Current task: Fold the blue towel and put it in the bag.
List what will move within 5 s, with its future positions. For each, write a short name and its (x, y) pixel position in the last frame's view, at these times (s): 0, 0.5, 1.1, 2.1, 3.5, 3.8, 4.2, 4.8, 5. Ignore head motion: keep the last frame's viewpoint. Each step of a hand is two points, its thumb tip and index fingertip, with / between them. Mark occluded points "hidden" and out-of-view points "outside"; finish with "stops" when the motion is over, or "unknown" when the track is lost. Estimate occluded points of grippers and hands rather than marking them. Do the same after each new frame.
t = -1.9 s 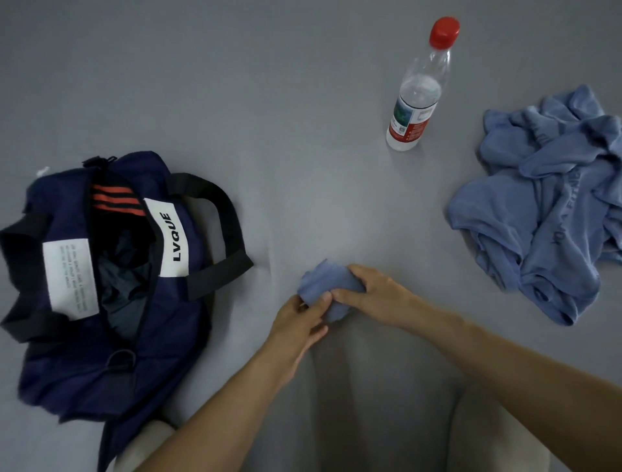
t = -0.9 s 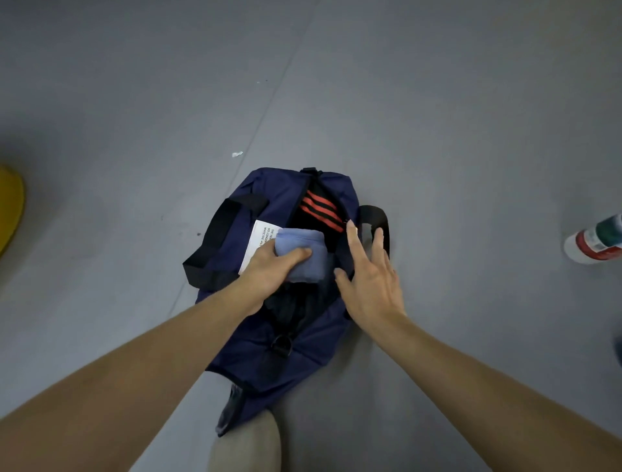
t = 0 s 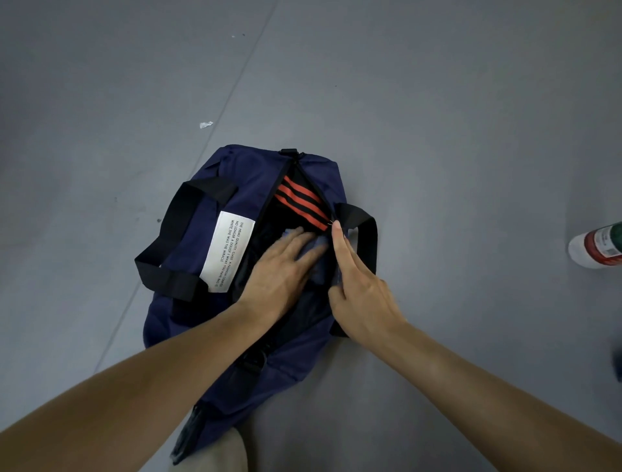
blue towel: (309, 249) (304, 250) (297, 256) stops
left hand: (312, 265)/(319, 237) (297, 273)/(293, 228) outside unknown
right hand: (336, 287)/(338, 222) (329, 290)/(343, 231) outside unknown

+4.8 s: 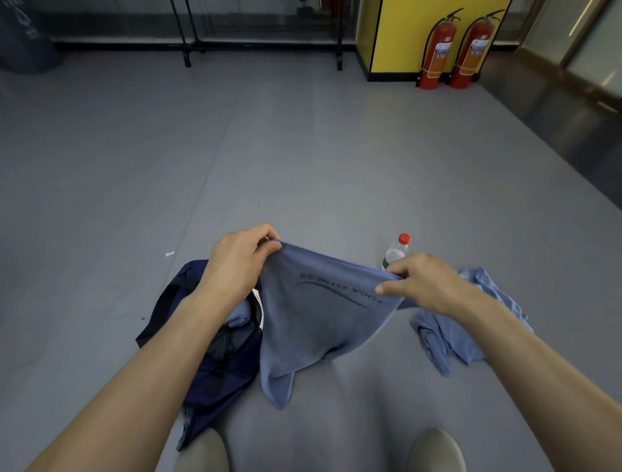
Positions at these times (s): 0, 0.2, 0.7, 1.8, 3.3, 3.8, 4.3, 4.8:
blue towel: (316, 311) (322, 303) (343, 222) (335, 349) (335, 322) (336, 349) (341, 379) (338, 396)
left hand: (275, 241)/(277, 246) (267, 243)/(274, 248) (273, 143)/(274, 148) (301, 438)/(294, 437) (314, 256)/(315, 254) (297, 261)/(300, 262) (294, 388)/(294, 386) (305, 444)/(292, 442)
right hand: (379, 289)/(409, 291) (396, 267)/(409, 275) (428, 138)/(417, 140) (385, 455)/(385, 451) (334, 257)/(334, 257) (361, 262)/(368, 262) (404, 395)/(396, 390) (371, 427)/(377, 436)

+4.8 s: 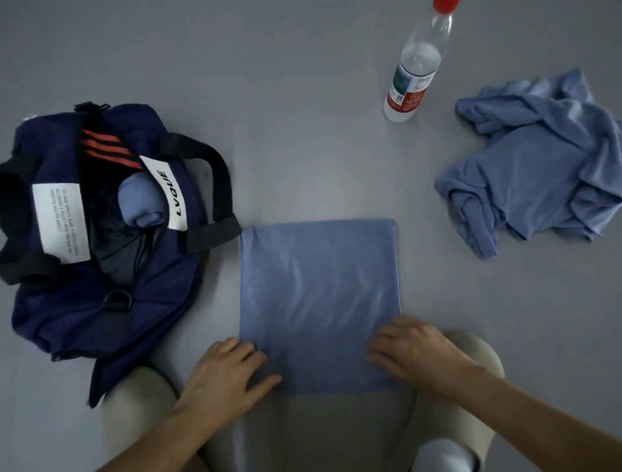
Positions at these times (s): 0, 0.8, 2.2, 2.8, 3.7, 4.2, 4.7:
blue towel: (321, 306) (335, 278) (329, 282) (335, 260) (344, 239) (333, 261) (337, 234)
left hand: (274, 376)/(258, 371) (284, 220)/(278, 194) (276, 325)/(266, 319) (324, 259)/(316, 228) (269, 210)/(273, 205) (303, 266)/(296, 258) (330, 224)/(329, 195)
right hand: (369, 348)/(379, 353) (377, 222)/(372, 190) (414, 311)/(408, 303) (360, 269)/(362, 232) (416, 213)/(414, 212) (379, 273)/(376, 264) (368, 293)/(368, 262)

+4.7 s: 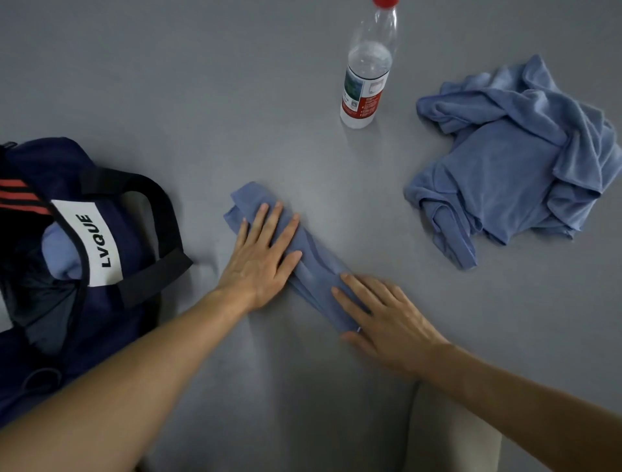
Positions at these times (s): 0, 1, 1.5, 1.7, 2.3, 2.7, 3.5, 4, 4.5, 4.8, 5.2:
blue towel: (303, 261) (287, 261) (283, 254) (285, 253) (284, 265) (282, 258) (265, 237) outside (69, 301) (104, 288) (93, 293)
left hand: (295, 251)/(292, 217) (305, 318)/(293, 280) (286, 281)/(280, 256) (298, 303)/(285, 263) (281, 290)/(278, 281) (280, 278)/(273, 250) (260, 255)/(259, 237) outside (74, 292)/(68, 287) (107, 278)/(103, 277) (94, 285)/(70, 294)
right hand: (343, 326)/(341, 288) (314, 295)/(333, 312) (319, 314)/(305, 272) (313, 305)/(304, 266) (299, 288)/(305, 260) (298, 300)/(296, 251) (264, 256)/(277, 233) outside (109, 274)/(100, 210) (103, 282)/(75, 209) (114, 283)/(84, 217)

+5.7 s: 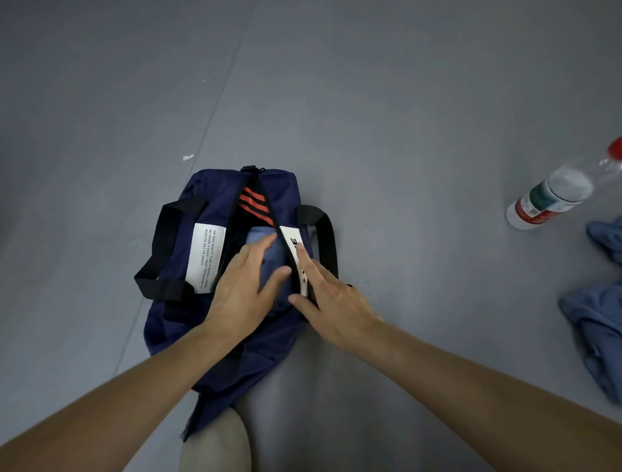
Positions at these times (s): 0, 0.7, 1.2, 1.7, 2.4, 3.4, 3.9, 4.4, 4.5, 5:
blue towel: (598, 326) (598, 326) outside outside (494, 277) (441, 331) (431, 321) (433, 267) (426, 261) (450, 245)
left hand: (287, 268)/(272, 234) (619, 378)/outside outside outside unknown
right hand: (290, 295)/(300, 242) outside outside unknown

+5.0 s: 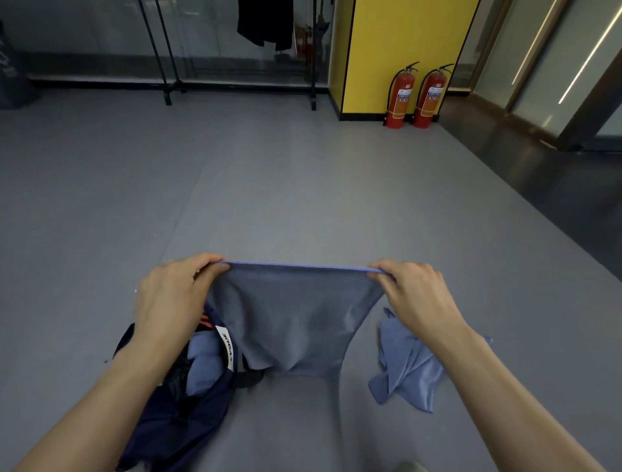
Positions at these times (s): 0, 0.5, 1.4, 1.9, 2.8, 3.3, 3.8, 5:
blue towel: (294, 316) (306, 325) (326, 268) (313, 354) (312, 372) (311, 351) (309, 352) (316, 412)
left hand: (222, 260)/(227, 262) (240, 283)/(250, 285) (257, 272)/(258, 267) (267, 433)/(272, 431) (293, 325)/(290, 312) (289, 304)/(289, 288) (282, 288)/(283, 283) (271, 427)/(270, 425)
right hand: (375, 271)/(371, 276) (379, 284)/(364, 286) (402, 275)/(389, 268) (373, 449)/(360, 438) (327, 321)/(330, 308) (319, 315)/(326, 299) (329, 292)/(327, 280) (368, 439)/(366, 434)

